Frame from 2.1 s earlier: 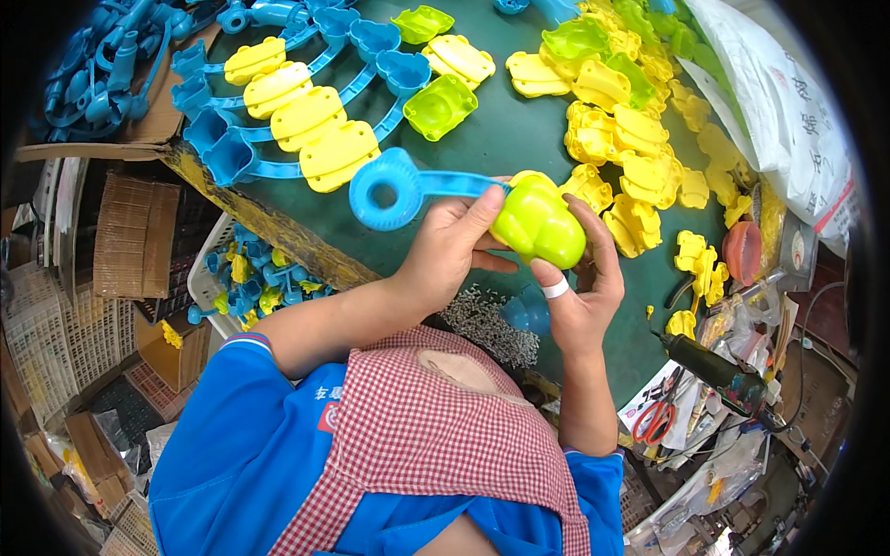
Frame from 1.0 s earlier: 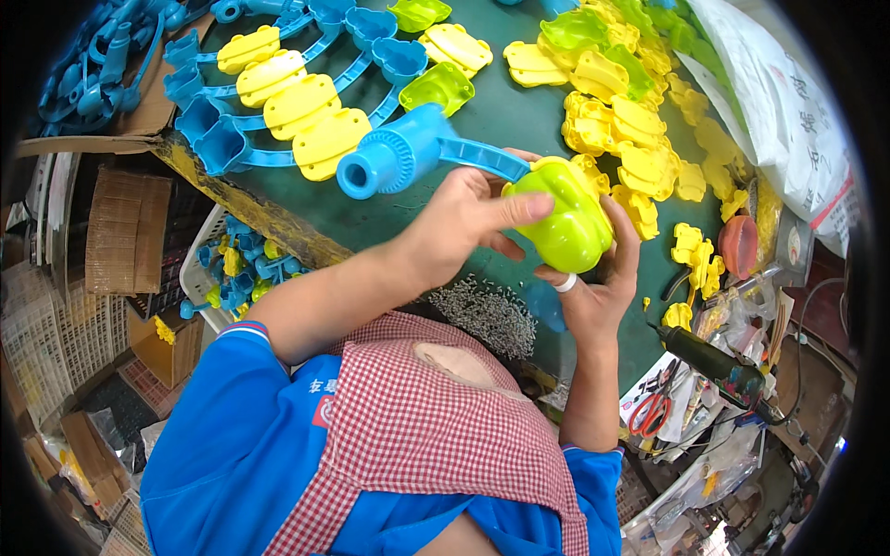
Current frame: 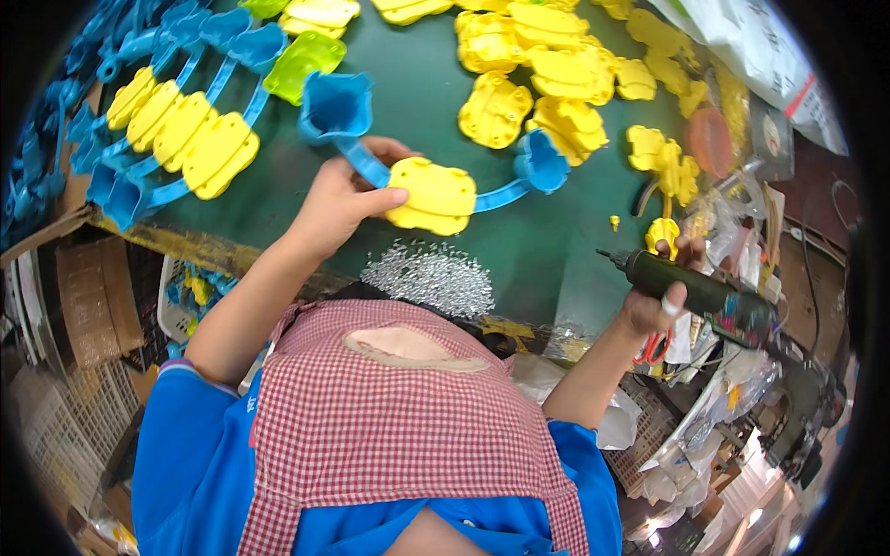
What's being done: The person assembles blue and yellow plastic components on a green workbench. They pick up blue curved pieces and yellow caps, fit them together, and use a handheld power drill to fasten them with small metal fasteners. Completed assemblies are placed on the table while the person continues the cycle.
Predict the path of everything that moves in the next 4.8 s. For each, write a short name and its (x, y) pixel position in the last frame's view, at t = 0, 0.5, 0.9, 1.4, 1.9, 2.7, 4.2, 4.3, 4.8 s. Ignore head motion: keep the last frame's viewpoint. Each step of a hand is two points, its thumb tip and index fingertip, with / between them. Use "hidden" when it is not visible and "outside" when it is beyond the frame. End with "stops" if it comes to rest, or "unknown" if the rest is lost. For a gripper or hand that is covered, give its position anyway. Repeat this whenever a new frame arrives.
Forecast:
dark electric screwdriver: (698, 293) (589, 305) (596, 326) (591, 326) (595, 332) (650, 245) (572, 261) (596, 278) (572, 289)
blue curved toy handle with yellow cap: (430, 196) (452, 190) (452, 190) (452, 190) (452, 190) (460, 187) (457, 187) stops
left hand: (409, 193)/(410, 155) (435, 255)/(428, 247) (456, 277)/(454, 264) (450, 276)/(447, 262) (440, 272)/(438, 257) (459, 233)/(457, 216) (433, 233)/(449, 205) (437, 250)/(446, 231) (443, 264)/(440, 250)
right hand: (685, 278)/(721, 248) (590, 358)/(595, 220) (640, 408)/(651, 236) (633, 416)/(649, 233) (640, 427)/(661, 233) (656, 345)/(665, 169) (581, 350)/(586, 179) (635, 382)/(635, 182) (651, 412)/(661, 197)

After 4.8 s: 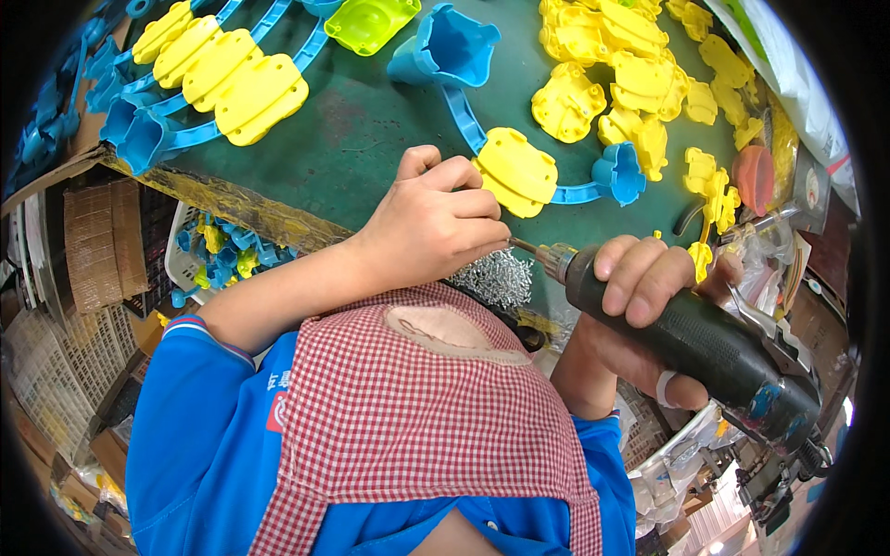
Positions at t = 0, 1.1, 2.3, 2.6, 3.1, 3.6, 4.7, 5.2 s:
dark electric screwdriver: (687, 335) (692, 345) (602, 291) (652, 324) (666, 341) (649, 312) (631, 315) (664, 335)
blue curved toy handle with yellow cap: (515, 171) (515, 171) (515, 185) (530, 191) (530, 191) (539, 190) hidden hidden
blue curved toy handle with yellow cap: (261, 99) (261, 99) (261, 99) (261, 99) (261, 99) (261, 99) (497, 187) (516, 177)
lime green plastic shell: (371, 21) (371, 21) (371, 21) (371, 21) (371, 21) (371, 21) (537, 132) (532, 107)
left hand: (492, 250)/(493, 236) (493, 248)/(498, 233) (474, 187)/(476, 170) (475, 252)/(478, 235) (497, 250)/(503, 218) (542, 195)/(511, 170) (479, 167)/(479, 147) (489, 257)/(489, 243)
right hand: (686, 440)/(746, 249) (701, 457)/(776, 266) (557, 362)/(582, 191) (654, 424)/(695, 218) (659, 449)/(737, 251) (606, 380)/(668, 206) (602, 377)/(637, 206) (674, 434)/(725, 244)

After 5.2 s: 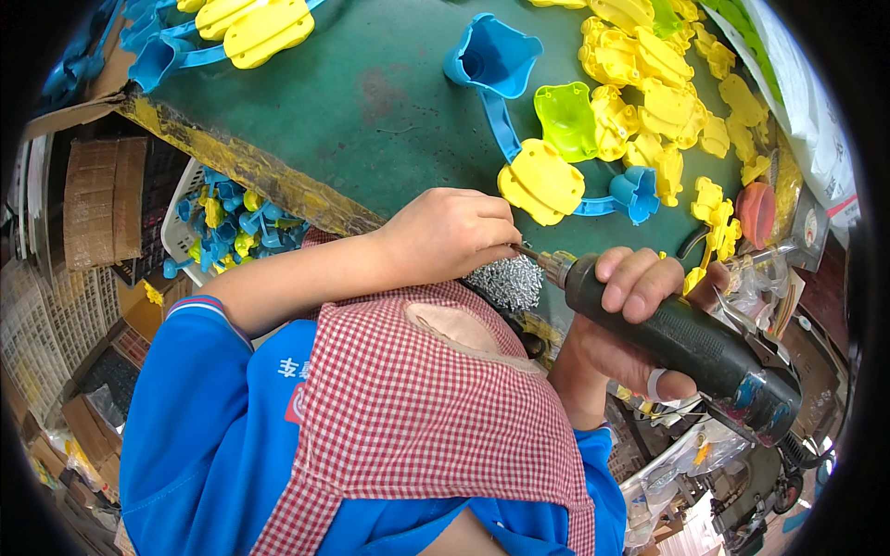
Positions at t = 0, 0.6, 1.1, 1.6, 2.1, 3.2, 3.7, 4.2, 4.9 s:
dark electric screwdriver: (679, 335) (692, 345) (705, 294) (706, 329) (680, 317) (688, 339) (695, 341) (701, 329) (691, 243)
left hand: (508, 255)/(509, 241) (515, 231)/(534, 208) (550, 194)/(552, 181) (537, 229)/(545, 214) (522, 215)/(550, 184) (510, 249)/(519, 232) (505, 253)/(509, 232) (517, 238)/(519, 220) (525, 183)/(504, 167)
right hand: (685, 430)/(735, 256) (685, 428)/(756, 284) (676, 371)/(716, 226) (697, 424)/(763, 263) (649, 390)/(710, 242) (688, 440)/(740, 255) (693, 443)/(753, 250) (711, 432)/(762, 245) (669, 339)/(699, 160)

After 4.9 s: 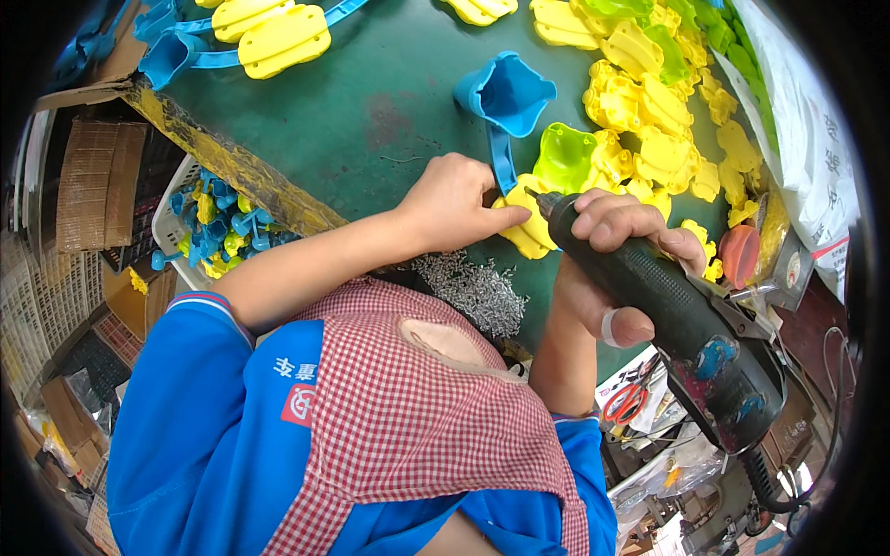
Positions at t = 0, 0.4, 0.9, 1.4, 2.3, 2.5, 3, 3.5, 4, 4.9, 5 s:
dark electric screwdriver: (665, 303) (618, 322) (655, 365) (628, 349) (677, 356) (646, 361) (623, 350) (644, 379) (658, 394) (664, 378) (663, 369)
blue curved toy handle with yellow cap: (284, 40) (284, 40) (284, 40) (284, 40) (289, 37) (428, 175) (520, 218) stops
left hand: (518, 218)/(498, 200) (465, 218)/(461, 206) (492, 282)/(496, 267) (521, 222)/(499, 189) (266, 35)/(290, 48) (397, 159)/(414, 148) (475, 247)/(470, 239) (482, 289)/(479, 270) (504, 298)/(505, 279) (460, 312)/(460, 304) (466, 310)/(468, 303)
right hand: (635, 384)/(684, 227) (599, 391)/(628, 240) (654, 454)/(715, 291) (589, 435)/(692, 274) (671, 440)/(683, 300) (639, 432)/(690, 286) (613, 413)/(656, 270) (639, 463)/(709, 316) (646, 471)/(718, 343) (631, 448)/(717, 311) (629, 437)/(712, 297)

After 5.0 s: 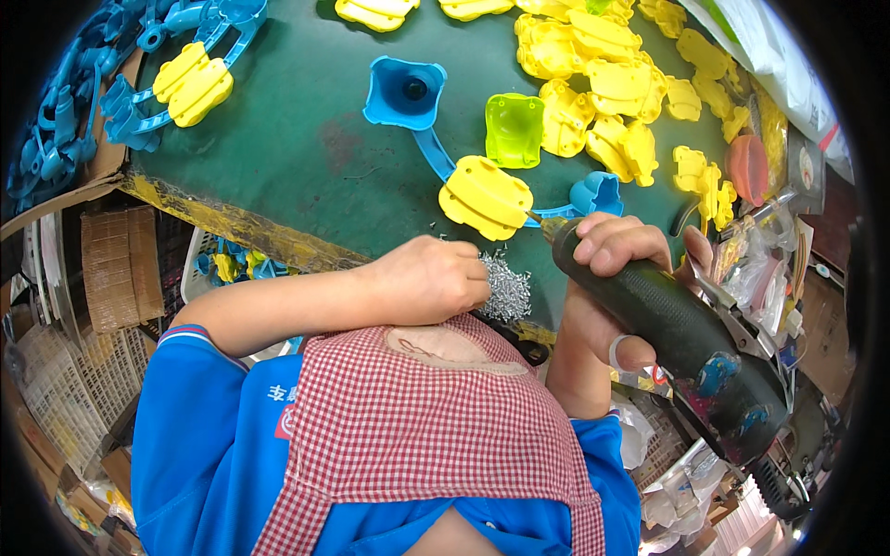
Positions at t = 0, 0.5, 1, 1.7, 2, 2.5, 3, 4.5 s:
dark electric screwdriver: (667, 317) (681, 283) (689, 323) (643, 334) (661, 329) (664, 344) (638, 328) (610, 292)
left hand: (468, 305)/(468, 296) (501, 206)/(503, 195) (499, 226)/(504, 217) (478, 208)/(505, 186) (478, 206)/(502, 189) (488, 262)/(484, 265) (473, 252)/(473, 233) (454, 260)/(455, 245)
right hand: (643, 406)/(708, 215) (677, 378)/(711, 181) (687, 431)/(744, 234) (606, 410)/(664, 235) (644, 409)/(691, 220) (673, 439)/(711, 247) (647, 446)/(684, 206) (640, 399)/(630, 172)

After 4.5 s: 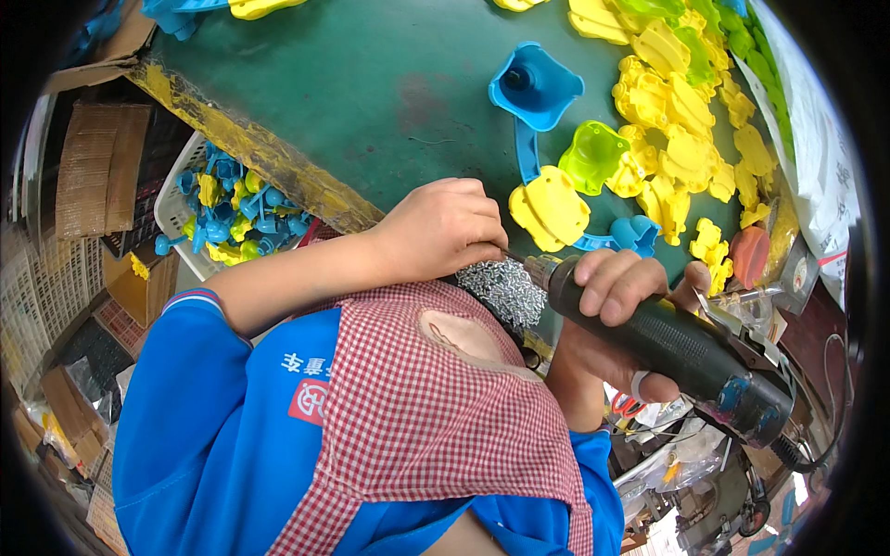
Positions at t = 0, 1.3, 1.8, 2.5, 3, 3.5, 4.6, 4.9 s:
dark electric screwdriver: (665, 341) (654, 373) (689, 352) (693, 371) (629, 354) (661, 385) (676, 408) (676, 397)
blue curved toy handle with yellow cap: (264, 6) (264, 6) (264, 6) outside (553, 214) stops
left hand: (492, 256)/(498, 243) (512, 231)/(503, 176) (508, 223)/(501, 190) outside/(286, 1) (523, 191)/(507, 183) (505, 284)/(507, 272) (517, 302)/(526, 281) (484, 281)/(484, 264)
right hand: (664, 428)/(708, 254) (615, 463)/(729, 319) (679, 431)/(686, 306) (686, 443)/(705, 324) (601, 402)/(648, 264) (652, 463)/(719, 319) (663, 486)/(738, 344) (666, 467)/(736, 336)

